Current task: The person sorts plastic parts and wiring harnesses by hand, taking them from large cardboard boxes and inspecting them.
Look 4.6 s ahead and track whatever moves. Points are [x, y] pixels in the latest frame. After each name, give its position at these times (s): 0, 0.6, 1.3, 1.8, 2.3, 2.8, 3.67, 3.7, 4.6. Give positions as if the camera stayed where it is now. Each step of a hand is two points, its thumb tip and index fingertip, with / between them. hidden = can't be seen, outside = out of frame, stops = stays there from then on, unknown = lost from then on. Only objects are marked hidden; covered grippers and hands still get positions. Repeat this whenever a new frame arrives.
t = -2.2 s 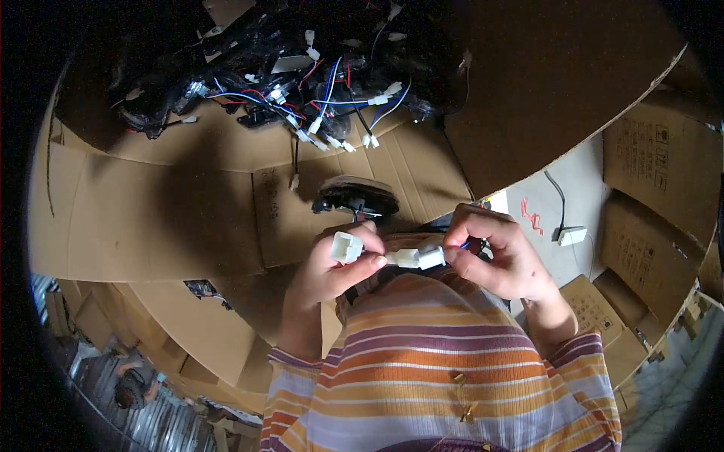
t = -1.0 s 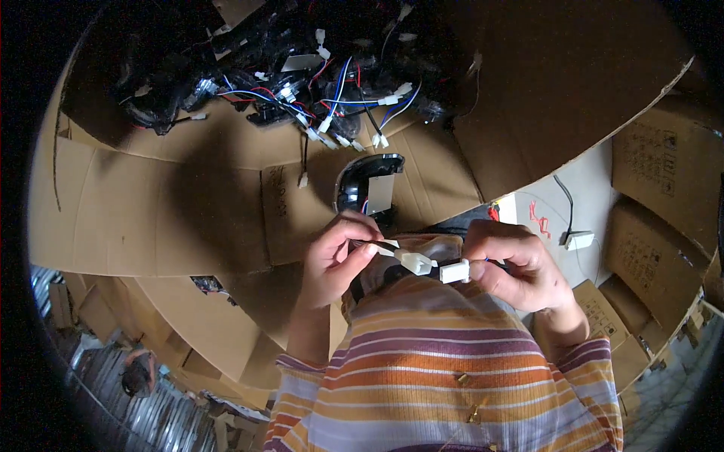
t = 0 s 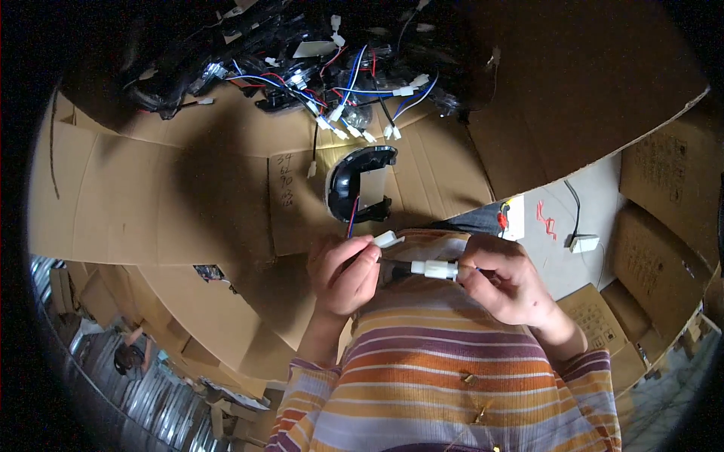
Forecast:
white test connector with wires: [441, 270] [458, 279] [496, 270] [500, 260] [486, 244] [471, 250] [429, 150] [426, 155] hidden
black lamp housing with wires: [358, 183] [196, 284] hidden hidden hidden hidden hidden hidden hidden
black lamp housing with wires: hidden hidden hidden [456, 102] [399, 170] [404, 166] [400, 180] [402, 179] [424, 150]
left hand: [370, 255]/[375, 250] [159, 332]/[157, 331] [504, 76]/[490, 68] [483, 131]/[486, 135] [437, 231]/[439, 230] [430, 243]/[431, 237] [436, 281]/[438, 278] [436, 282]/[437, 280] [456, 206]/[464, 190]
right hand: [467, 277]/[464, 274] [477, 283]/[471, 282] [514, 274]/[509, 275] [517, 265]/[513, 270] [501, 252]/[496, 252] [491, 257]/[490, 256] [435, 161]/[424, 170] [434, 165]/[424, 175] [428, 229]/[426, 222]

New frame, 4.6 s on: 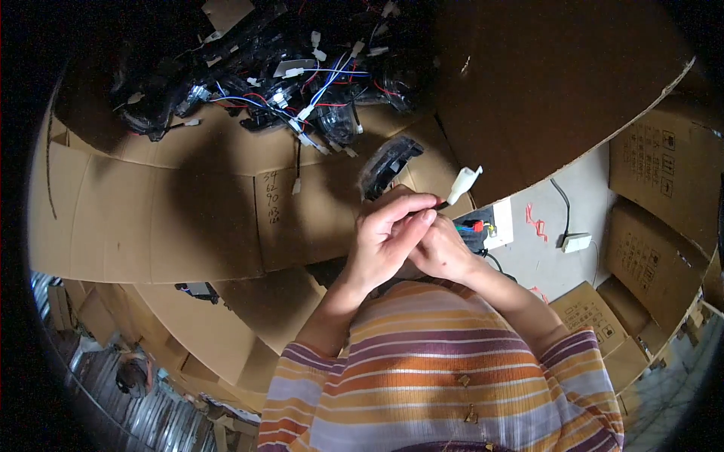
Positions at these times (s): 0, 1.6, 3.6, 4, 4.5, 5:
white test connector with wires: hidden [463, 269] [484, 321] [486, 329] [448, 300] [440, 304]
black lamp housing with wires: [388, 166] [300, 266] hidden hidden hidden hidden
black lamp housing with wires: hidden hidden [317, 213] [335, 180] stops
left hand: [424, 218]/[431, 202] [168, 368]/[168, 357] [306, 169]/[314, 171] [286, 129]/[282, 113] [347, 164]/[330, 162] [354, 134]/[330, 131]
right hand: [403, 242]/[401, 235] [475, 275]/[474, 274] [488, 319]/[471, 335] [491, 326]/[476, 334] [453, 295]/[447, 306] [448, 300]/[442, 310]

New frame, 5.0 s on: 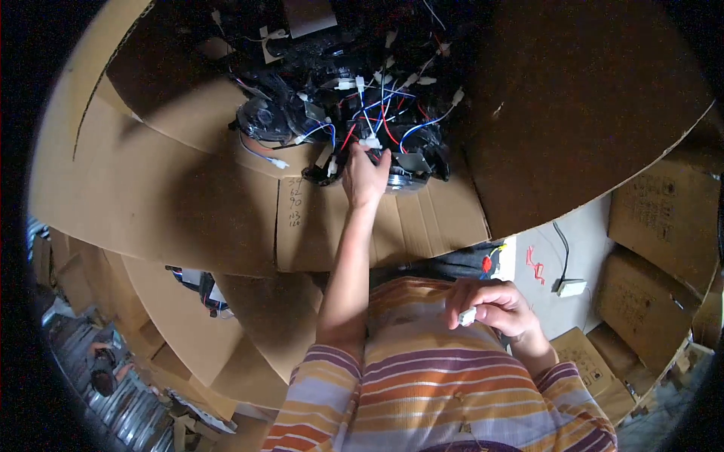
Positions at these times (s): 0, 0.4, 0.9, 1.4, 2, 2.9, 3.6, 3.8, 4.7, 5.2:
white test connector with wires: [466, 316] [457, 319] [443, 309] [431, 279] [429, 256] [455, 278] [469, 275] [441, 294] [438, 291] [436, 316]
black lamp housing with wires: [396, 174] [401, 177] [353, 208] [369, 210] [363, 204] [387, 211] [281, 282] [172, 314] hidden hidden
black lamp housing with wires: [423, 151] [423, 151] [423, 151] [423, 151] [423, 151] [423, 151] [423, 151] [423, 151] [430, 155] [383, 182]
left hand: [388, 152]/[365, 146] [393, 168]/[385, 159] [405, 209]/[389, 172] [399, 263]/[416, 232] [399, 252]/[415, 222] [387, 274]/[397, 259] [160, 368]/[161, 357] [124, 367]/[117, 361] [421, 127]/[416, 121] [410, 202]/[413, 165]
right hand: [476, 312]/[467, 323] [461, 316]/[453, 324] [451, 306]/[444, 314] [447, 283]/[443, 284] [445, 263]/[442, 262] [469, 281]/[468, 277] [481, 276]/[479, 271] [461, 294]/[457, 288] [456, 292]/[452, 285] [456, 319]/[452, 309]

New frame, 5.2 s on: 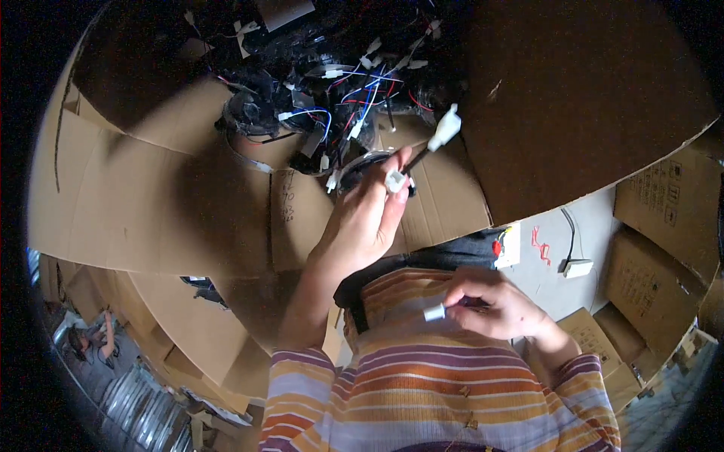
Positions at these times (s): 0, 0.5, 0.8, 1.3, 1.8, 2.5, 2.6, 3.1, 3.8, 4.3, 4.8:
white test connector with wires: [434, 313] [440, 265] [444, 266] [439, 272] [439, 270] [483, 273] [479, 279] [463, 278] [460, 279] [446, 285] [426, 282]
black lamp housing with wires: [369, 174] [378, 207] [376, 207] [373, 209] [375, 209] [373, 204] [373, 204] [374, 203] [185, 318] [198, 295] [198, 295]
left hand: [401, 193]/[403, 153] [411, 275]/[422, 241] [406, 274]/[412, 240] [405, 277]/[408, 248] [407, 280]/[405, 257] [392, 272]/[403, 261] [391, 275]/[401, 264] [390, 281]/[404, 264] [145, 364]/[133, 359] [320, 150]/[324, 129] [316, 154]/[327, 139]
right hand: [455, 316]/[451, 306] [462, 267]/[463, 258] [463, 272]/[464, 264] [461, 274]/[463, 269] [461, 277]/[463, 268] [501, 275]/[501, 268] [496, 280]/[496, 272] [485, 283]/[485, 274] [476, 279]/[473, 274] [464, 287]/[462, 282] [446, 280]/[447, 276]

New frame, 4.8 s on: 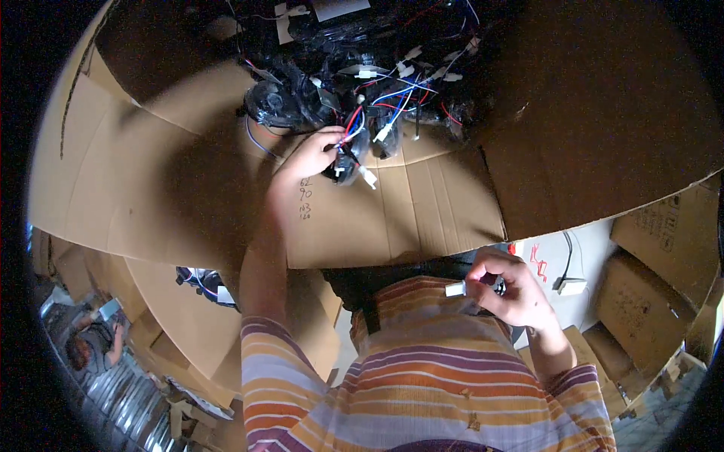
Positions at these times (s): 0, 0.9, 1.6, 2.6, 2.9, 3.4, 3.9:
white test connector with wires: [455, 289] [450, 292] [472, 285] [456, 290] [452, 299] [446, 296] [440, 295]
black lamp housing with wires: [345, 162] [356, 163] [394, 219] [394, 216] [395, 217] stops
left hand: [343, 152]/[356, 139] [352, 155]/[361, 146] [409, 290]/[422, 291] [420, 307]/[423, 310] [417, 310]/[424, 314] [412, 306]/[411, 312] [411, 306]/[411, 310]
right hand: [474, 288]/[475, 284] [466, 295]/[466, 290] [487, 285]/[483, 276] [473, 293]/[475, 285] [473, 300]/[473, 292] [463, 298]/[465, 291] [458, 297]/[461, 290]

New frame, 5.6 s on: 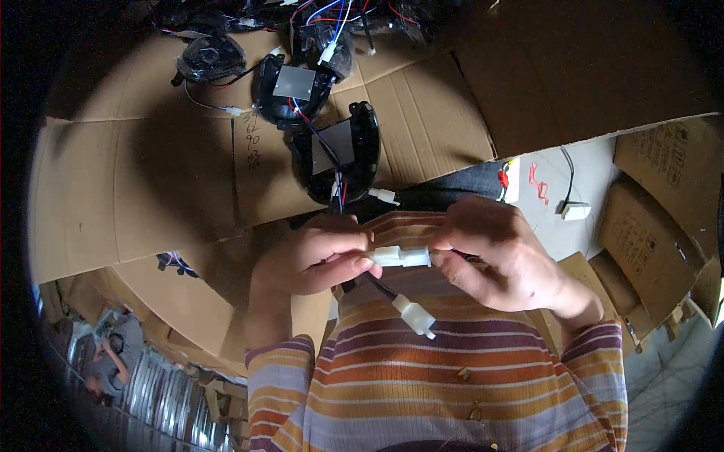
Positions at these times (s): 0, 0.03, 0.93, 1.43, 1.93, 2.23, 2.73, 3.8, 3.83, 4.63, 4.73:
white test connector with wires: [415, 258] [417, 256] [416, 268] [421, 275] [424, 262] [425, 262] [427, 267] [400, 311] [398, 312] [468, 274] [466, 284]
left hand: [373, 268]/[374, 272] [373, 269]/[373, 272] [372, 283]/[367, 272] [383, 279]/[381, 265] [393, 276]/[387, 270] [396, 279]/[386, 274] [391, 284]/[380, 276] [332, 312]/[363, 301] [334, 312]/[365, 302] [351, 269]/[356, 256] [356, 262]/[358, 249]
right hand: [442, 261]/[443, 252] [442, 260]/[443, 252] [442, 273]/[446, 267] [440, 279]/[445, 270] [439, 269]/[441, 260] [447, 264]/[447, 254] [445, 271]/[445, 261] [429, 311]/[429, 301] [425, 313]/[427, 302] [492, 276]/[494, 270] [491, 282]/[493, 277]

